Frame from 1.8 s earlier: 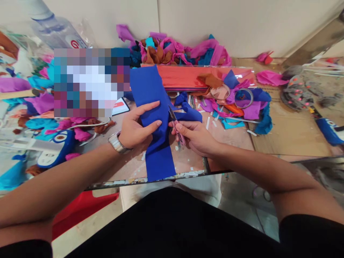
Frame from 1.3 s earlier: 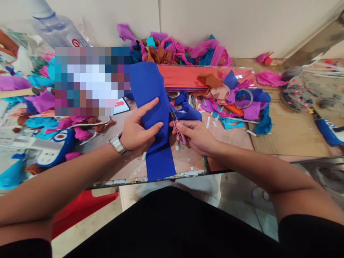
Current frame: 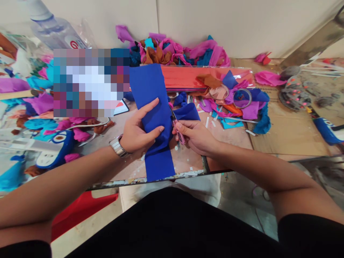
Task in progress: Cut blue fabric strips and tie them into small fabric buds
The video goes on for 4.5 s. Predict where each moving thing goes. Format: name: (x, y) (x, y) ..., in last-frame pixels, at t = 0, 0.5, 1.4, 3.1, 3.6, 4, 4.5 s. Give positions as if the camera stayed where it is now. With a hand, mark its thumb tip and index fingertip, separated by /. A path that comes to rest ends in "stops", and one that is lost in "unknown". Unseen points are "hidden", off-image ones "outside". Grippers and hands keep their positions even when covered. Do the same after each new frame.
pink-handled thread snips: (177, 127) (176, 127) (178, 122) (176, 188) (171, 147) (171, 142) (171, 140)
wide blue fabric strip: (157, 123) (157, 124) (158, 127) (155, 145) (150, 143) (150, 145) (150, 147)
left hand: (189, 128)/(182, 99) (183, 116)/(177, 98) (183, 119)/(176, 89) (177, 112)/(174, 94) (178, 112)/(175, 102) (176, 112)/(175, 106) (178, 115)/(177, 109)
right hand: (197, 120)/(197, 130) (196, 123)/(196, 133) (197, 121)/(195, 120) (214, 198)/(199, 186) (194, 145)/(191, 146) (192, 134)/(188, 137) (192, 132)/(188, 135)

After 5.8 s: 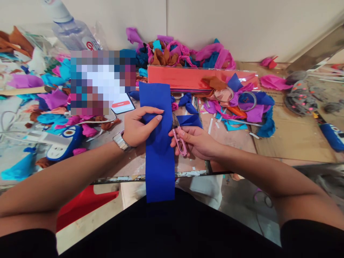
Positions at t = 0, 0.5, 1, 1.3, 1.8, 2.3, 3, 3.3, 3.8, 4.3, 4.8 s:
pink-handled thread snips: (179, 138) (180, 138) (181, 138) (181, 137) (180, 133) (181, 133) (180, 132) (179, 131) (181, 128) stops
left hand: (184, 113)/(185, 110) (186, 116)/(187, 114) (186, 117)/(187, 114) (187, 117)/(186, 114) (186, 117)/(186, 112) (187, 118)/(186, 116) (188, 113)/(181, 94) (189, 116)/(188, 105) (191, 121)/(191, 107) (192, 122)/(190, 105) (191, 121)/(189, 104)
right hand: (199, 128)/(194, 133) (201, 130)/(197, 137) (201, 129)/(199, 136) (200, 130)/(199, 136) (201, 127)/(199, 134) (200, 126)/(202, 135) (199, 128)/(202, 135) (200, 128)/(201, 133) (203, 122)/(202, 131) stops

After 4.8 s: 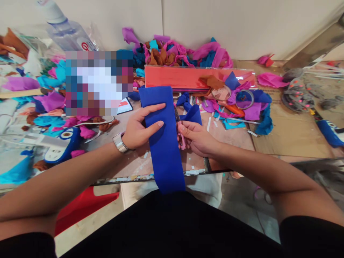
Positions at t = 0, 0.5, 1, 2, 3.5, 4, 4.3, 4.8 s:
pink-handled thread snips: (180, 129) (181, 129) (181, 128) (182, 126) (181, 121) stops
left hand: (189, 121)/(187, 104) (189, 122)/(188, 105) (190, 124)/(190, 106) (192, 126)/(193, 109) (190, 126)/(190, 107) (184, 122)/(185, 103) (184, 122)/(186, 104) (187, 124)/(190, 110)
right hand: (201, 123)/(202, 131) (201, 123)/(202, 131) (201, 121)/(202, 130) (202, 119)/(203, 127) (202, 118)/(203, 125) (203, 117)/(202, 125) (205, 115)/(201, 123) (206, 115)/(201, 124)

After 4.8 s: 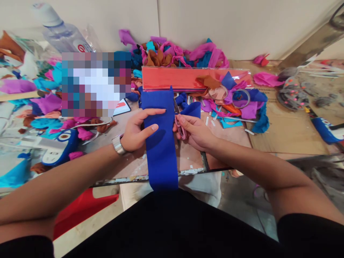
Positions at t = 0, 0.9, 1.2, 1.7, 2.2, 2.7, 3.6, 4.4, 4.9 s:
pink-handled thread snips: (179, 120) (180, 119) (180, 119) (180, 119) (180, 118) (179, 117) (179, 117) (176, 120) (174, 125)
wide blue fabric strip: (161, 140) (163, 141) (164, 141) (165, 142) (165, 141) (164, 141) (163, 144) (162, 147) (163, 148)
long blue fabric strip: (192, 110) (192, 110) (192, 110) (192, 110) (192, 110) (192, 110) (182, 102) (177, 105) (176, 107)
left hand: (184, 124)/(187, 110) (185, 127)/(189, 112) (186, 128)/(188, 112) (186, 129)/(190, 113) (186, 129)/(189, 112) (185, 130)/(186, 105) (186, 121)/(180, 102) (178, 112)/(178, 109) (175, 110)/(174, 106)
right hand: (203, 114)/(199, 123) (201, 115)/(196, 119) (201, 115)/(196, 119) (201, 114)/(196, 117) (202, 115)/(194, 116) (201, 116)/(194, 117) (197, 120)/(193, 111) (199, 122)/(194, 113) (195, 126)/(193, 120)

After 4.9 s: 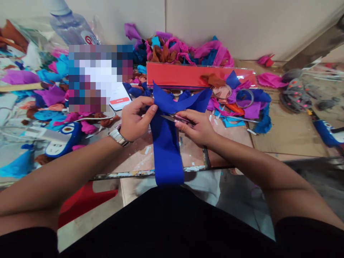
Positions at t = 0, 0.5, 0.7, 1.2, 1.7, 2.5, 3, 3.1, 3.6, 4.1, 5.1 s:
left hand: (181, 106)/(179, 101) (184, 113)/(177, 95) (181, 110)/(178, 101) (189, 116)/(190, 104) (190, 118)/(193, 108) (192, 120)/(194, 116) (194, 121)/(195, 117) (194, 121)/(196, 117) (194, 122)/(197, 118) (195, 122)/(197, 117) (196, 124)/(198, 120)
right hand: (199, 122)/(197, 116) (201, 118)/(197, 119) (201, 119)/(197, 119) (200, 116)/(192, 121) (198, 113)/(196, 120) (201, 109)/(199, 124) (200, 111)/(198, 124) (200, 111)/(198, 124) (198, 112)/(198, 125) stops

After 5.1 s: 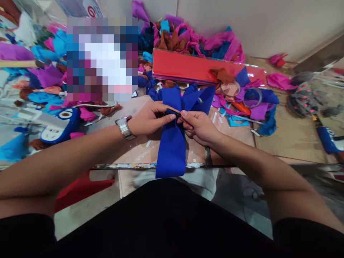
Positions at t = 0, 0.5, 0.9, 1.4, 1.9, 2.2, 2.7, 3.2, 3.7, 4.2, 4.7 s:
pink-handled thread snips: (181, 115) (182, 112) (193, 114) (191, 116) (192, 82) (192, 69) (183, 82) (209, 107) (210, 114) hidden hidden
wide blue fabric strip: (173, 138) (172, 138) (168, 134) (167, 133) outside (224, 62) (197, 68) stops
long blue fabric strip: (189, 100) (188, 99) (180, 98) (172, 96) (175, 96) (179, 102) (163, 117) (139, 132) (152, 136) (156, 141) (121, 142)
right hand: (205, 107)/(203, 120) (211, 102)/(204, 117) (203, 121)/(218, 119) (201, 124)/(225, 118) outside (227, 68)/(227, 69) (218, 85)/(215, 81) (231, 107)/(231, 100) (233, 111)/(233, 105) (216, 130)/(213, 115) (202, 137)/(203, 135)

